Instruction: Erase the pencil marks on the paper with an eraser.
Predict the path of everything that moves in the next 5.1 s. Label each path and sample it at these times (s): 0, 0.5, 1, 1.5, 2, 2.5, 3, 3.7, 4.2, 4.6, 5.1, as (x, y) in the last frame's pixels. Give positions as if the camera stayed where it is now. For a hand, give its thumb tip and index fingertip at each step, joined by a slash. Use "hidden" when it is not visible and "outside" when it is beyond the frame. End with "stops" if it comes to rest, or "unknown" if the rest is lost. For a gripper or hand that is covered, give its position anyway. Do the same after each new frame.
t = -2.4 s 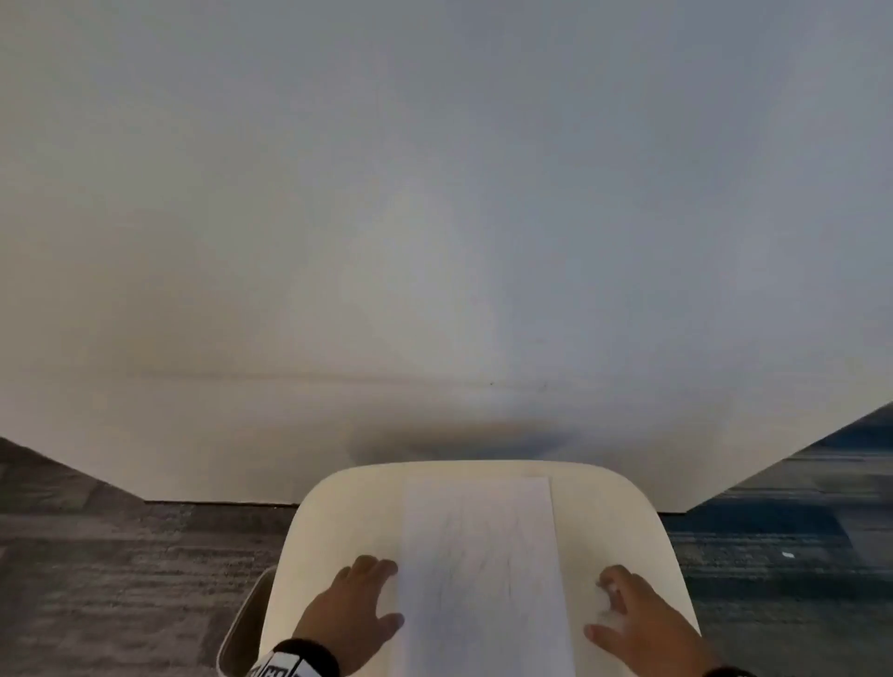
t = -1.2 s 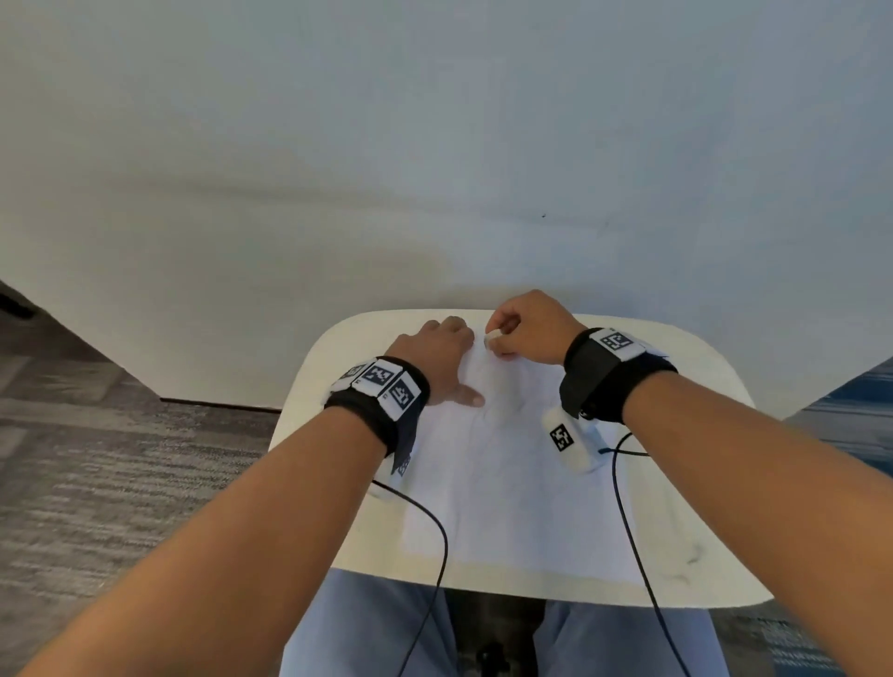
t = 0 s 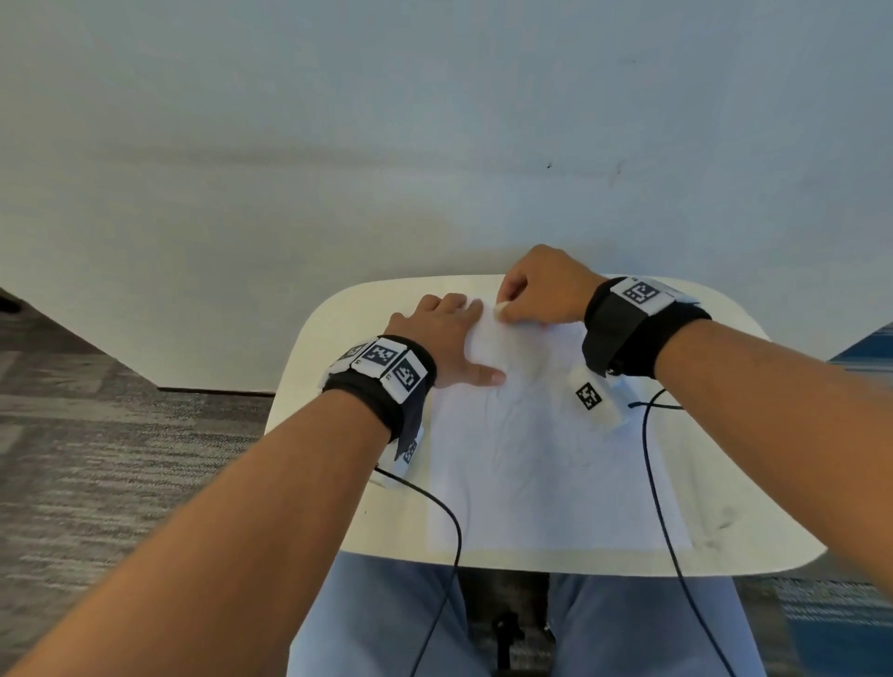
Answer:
small white eraser: (500, 310) (496, 320) (503, 329) (514, 308) (515, 332) (523, 325) (522, 339) (540, 307) (538, 332) (547, 306) (547, 334)
left hand: (503, 377)/(479, 302) (503, 380)/(486, 298) (502, 382)/(490, 297) (502, 381)/(491, 296) (500, 382)/(493, 298) (501, 381)/(494, 298) (534, 373)/(511, 316) (542, 373)/(522, 295) (549, 378)/(527, 295) (549, 378)/(527, 294) (552, 380)/(538, 296)
right hand: (503, 313)/(503, 315) (500, 321)/(503, 321) (505, 331)/(508, 331) (514, 308)/(517, 311) (515, 333)/(522, 333) (524, 324)/(532, 325) (523, 334)/(525, 332) (537, 308)/(544, 310) (538, 334)/(544, 333) (544, 307)/(553, 309) (547, 334)/(555, 333)

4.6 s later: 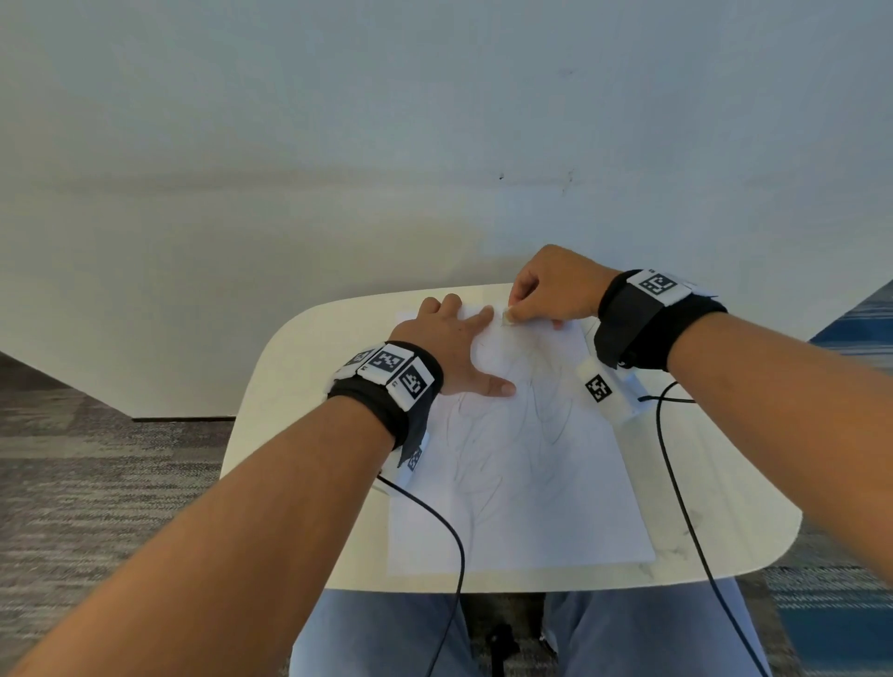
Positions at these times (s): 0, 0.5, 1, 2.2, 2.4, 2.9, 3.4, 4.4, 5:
small white eraser: (508, 317) (509, 346) (520, 331) (535, 340) (540, 332) (539, 330) (533, 301) stops
left hand: (513, 390)/(489, 306) (516, 392)/(501, 307) (515, 393)/(501, 308) (523, 393)/(508, 306) (523, 393)/(508, 306) (523, 393)/(508, 307) (519, 396)/(506, 310) (491, 387)/(414, 327) (490, 367)/(405, 318)
right hand: (505, 318)/(515, 319) (510, 346)/(518, 344) (520, 330)/(527, 330) (532, 337)/(542, 334) (538, 332)/(548, 330) (536, 330)/(546, 329) (532, 302)/(540, 308) stops

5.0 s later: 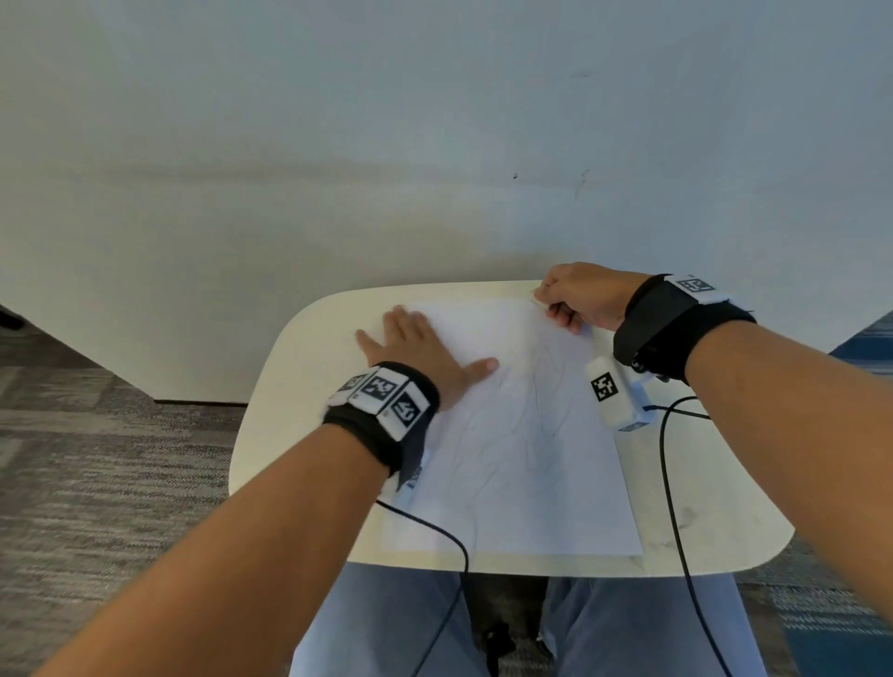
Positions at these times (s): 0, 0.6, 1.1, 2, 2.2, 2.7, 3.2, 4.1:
small white eraser: (539, 297) (538, 297) (540, 295) (484, 324) (453, 336) (445, 361) (456, 337) (451, 343)
left hand: (495, 359)/(416, 309) (507, 370)/(443, 307) (491, 366)/(402, 313) (471, 397)/(442, 317) (471, 399)/(443, 319) (472, 402)/(452, 319) (471, 402)/(448, 315) (472, 402)/(455, 317)
right hand: (537, 296)/(546, 302) (538, 294)/(545, 302) (540, 293)/(548, 302) (483, 326)/(491, 329) (457, 334)/(460, 337) (450, 360)/(454, 363) (458, 336)/(461, 337) (453, 343)/(459, 346)

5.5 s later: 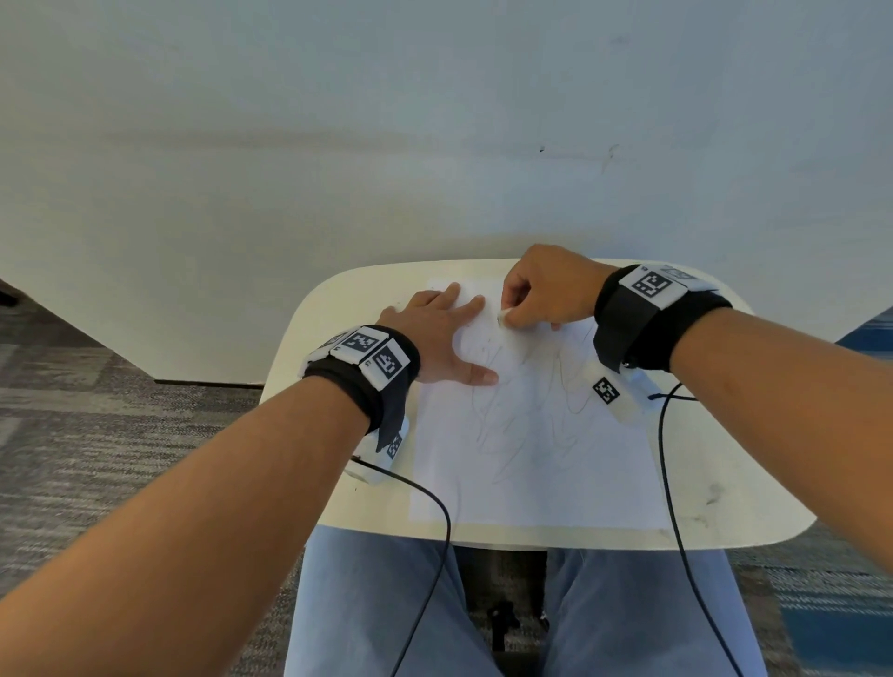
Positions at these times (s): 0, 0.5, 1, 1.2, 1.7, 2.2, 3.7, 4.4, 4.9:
small white eraser: (504, 320) (512, 317) (526, 306) (515, 337) (532, 313) (543, 309) (555, 318) (564, 329) (564, 335)
left hand: (496, 378)/(479, 294) (496, 377)/(479, 293) (529, 375)/(506, 298) (531, 376)/(516, 300) (532, 375)/(515, 289) (542, 371)/(528, 291) (552, 375)/(535, 296) (554, 373)/(544, 293) (553, 374)/(544, 292)
right hand: (501, 322)/(510, 322) (509, 318)/(521, 320) (527, 305)/(533, 307) (515, 337)/(516, 336) (531, 312)/(537, 311) (537, 313)/(544, 312) (552, 317)/(560, 317) (560, 327)/(572, 326) (561, 334)/(571, 331)

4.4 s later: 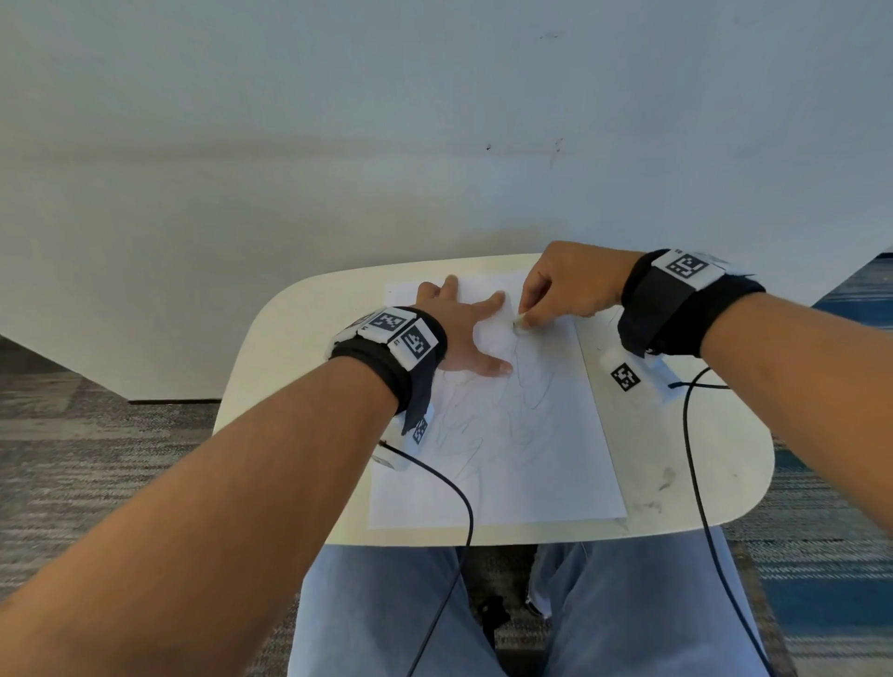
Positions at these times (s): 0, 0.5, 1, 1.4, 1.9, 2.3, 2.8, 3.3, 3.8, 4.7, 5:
small white eraser: (519, 325) (520, 331) (530, 321) (525, 325) (519, 331) (525, 280) stops
left hand: (512, 370)/(501, 290) (511, 371)/(500, 289) (514, 370)/(502, 289) (513, 369)/(501, 288) (511, 371)/(501, 290) (512, 373)/(500, 291) (586, 412)/(524, 325) (600, 406)/(554, 329) (512, 362)/(426, 303) (554, 390)/(494, 311) (596, 395)/(541, 311)
right hand: (516, 323)/(527, 321) (516, 330)/(526, 327) (525, 321)/(540, 320) (520, 322)/(531, 320) (513, 331)/(523, 329) (527, 286)/(539, 294) (526, 276)/(538, 282) stops

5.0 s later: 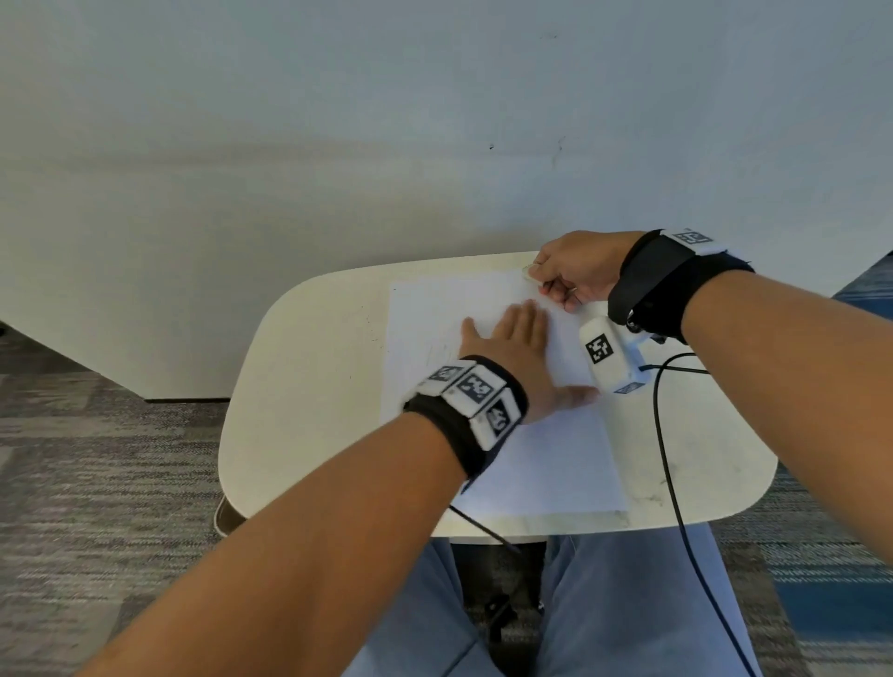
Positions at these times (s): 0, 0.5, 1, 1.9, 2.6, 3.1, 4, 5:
small white eraser: (529, 274) (527, 275) (528, 274) (518, 281) (423, 353) (432, 342) (448, 335) (459, 341)
left hand: (596, 390)/(542, 308) (537, 375)/(471, 307) (470, 368)/(408, 301) (452, 389)/(406, 306) (453, 400)/(419, 314) (457, 401)/(426, 311) (459, 405)/(437, 314) (458, 403)/(440, 314)
right hand: (531, 274)/(536, 283) (529, 276)/(534, 283) (530, 276)/(535, 280) (519, 280)/(527, 287) (424, 349)/(429, 349) (432, 342)/(438, 343) (444, 335)/(450, 335) (457, 339)/(466, 339)

